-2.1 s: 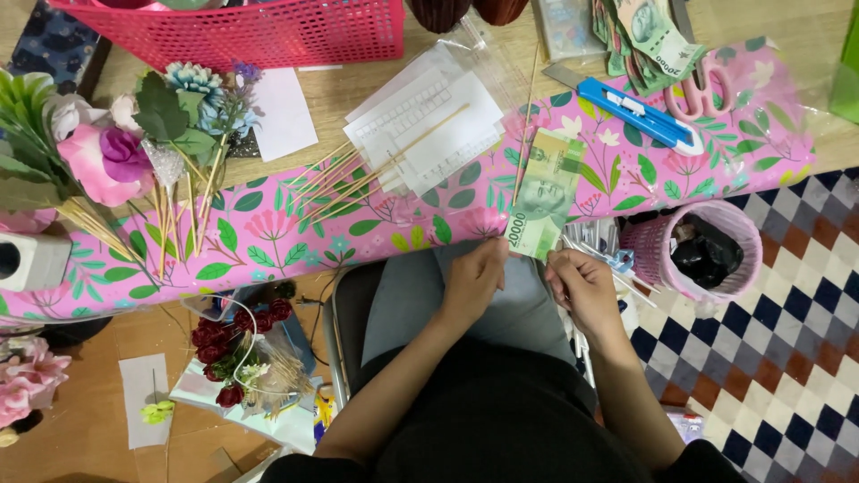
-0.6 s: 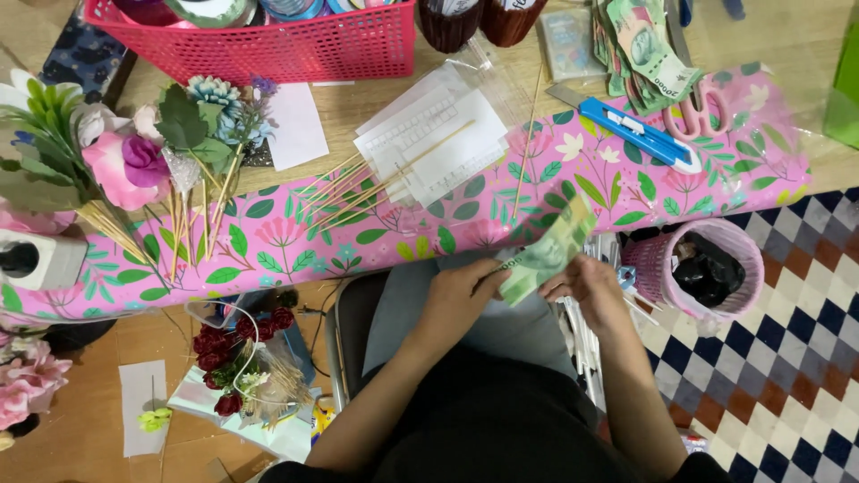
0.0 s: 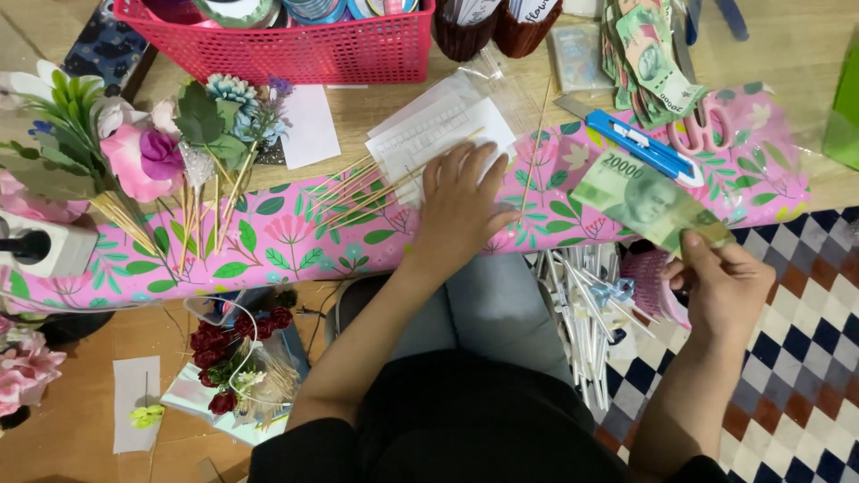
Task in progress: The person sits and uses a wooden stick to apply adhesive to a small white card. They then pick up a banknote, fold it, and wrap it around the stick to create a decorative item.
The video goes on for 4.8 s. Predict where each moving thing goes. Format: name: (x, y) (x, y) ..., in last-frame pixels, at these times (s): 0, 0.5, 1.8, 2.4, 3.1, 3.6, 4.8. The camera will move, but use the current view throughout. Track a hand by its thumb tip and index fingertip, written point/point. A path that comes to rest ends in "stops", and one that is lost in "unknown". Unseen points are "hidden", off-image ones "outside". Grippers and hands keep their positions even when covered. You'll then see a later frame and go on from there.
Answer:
green 20000 rupiah banknote: (648, 204) (589, 189) (592, 209) (571, 221) (541, 229) (518, 236) (557, 227)
clear plastic sleeve: hidden (456, 198) (473, 203) (493, 215) (505, 226) (512, 234) (551, 230)
left hand: (518, 218)/(503, 160) (518, 220)/(504, 177) (529, 188)/(529, 174) (537, 199)/(543, 183) (559, 214)/(564, 195) (570, 224)/(575, 206) (597, 287)/(581, 206)
right hand: (686, 237)/(678, 246) (626, 217)/(622, 234) (634, 224)/(650, 256) (614, 230)/(608, 213) (593, 230)/(598, 225) (573, 246)/(573, 239) (608, 228)/(639, 184)

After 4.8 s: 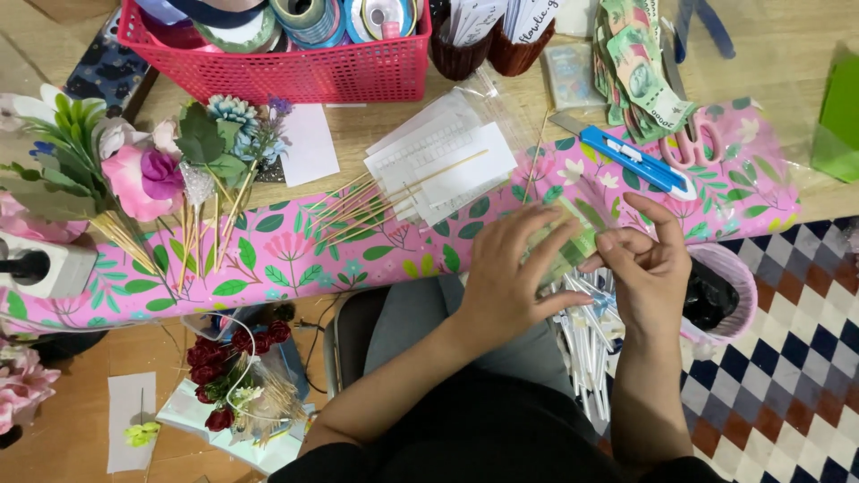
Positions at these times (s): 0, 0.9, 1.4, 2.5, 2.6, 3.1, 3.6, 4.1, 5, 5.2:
green 20000 rupiah banknote: (553, 241) (505, 213) (507, 216) (526, 260) (526, 263) (530, 264) (661, 233) (569, 307) (566, 218) (573, 195)
clear plastic sleeve: (548, 244) (501, 214) (504, 217) (521, 261) (521, 264) (520, 266) (478, 235) (425, 196) (452, 206) (450, 204)
left hand: (593, 301)/(576, 222) (550, 247)/(548, 220) (532, 240)/(543, 220) (528, 268)/(534, 239) (529, 267)/(534, 242) (521, 273)/(528, 248) (486, 253)/(497, 235) (386, 203)/(396, 210) (473, 204)/(465, 176) (470, 186)/(477, 198)
right hand: (603, 242)/(632, 198) (566, 234)/(576, 213) (563, 243)/(553, 213) (583, 252)/(577, 237) (560, 259)/(564, 237) (558, 273)/(574, 267) (717, 231)/(716, 217) (579, 299)/(558, 291) (607, 227)/(608, 208) (614, 213)/(622, 193)

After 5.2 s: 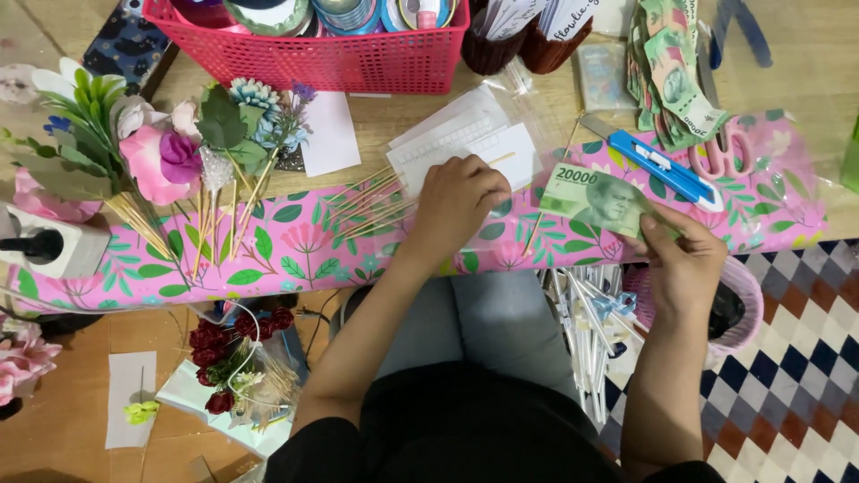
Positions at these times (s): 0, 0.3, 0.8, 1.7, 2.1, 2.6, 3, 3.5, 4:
green 20000 rupiah banknote: (601, 203) (578, 200) (560, 220) (589, 210) (596, 208) (590, 212) (593, 212) (596, 208) (585, 230)
clear plastic sleeve: (476, 205) (467, 208) (467, 217) (474, 211) (479, 217) (483, 229) stops
left hand: (499, 189)/(504, 201) (507, 184)/(504, 189) (508, 179)/(509, 183) (505, 191)/(516, 184) (504, 197)/(513, 167) (514, 220)/(517, 172) (516, 222)/(521, 176) (519, 224)/(523, 180) (519, 232)/(529, 190)
right hand: (644, 224)/(654, 204) (618, 220)/(625, 206) (602, 231)/(609, 217) (621, 226)/(628, 222) (621, 227)/(632, 220) (615, 229)/(621, 216) (619, 229)/(622, 218) (623, 227)/(625, 220) (611, 235)/(614, 218)

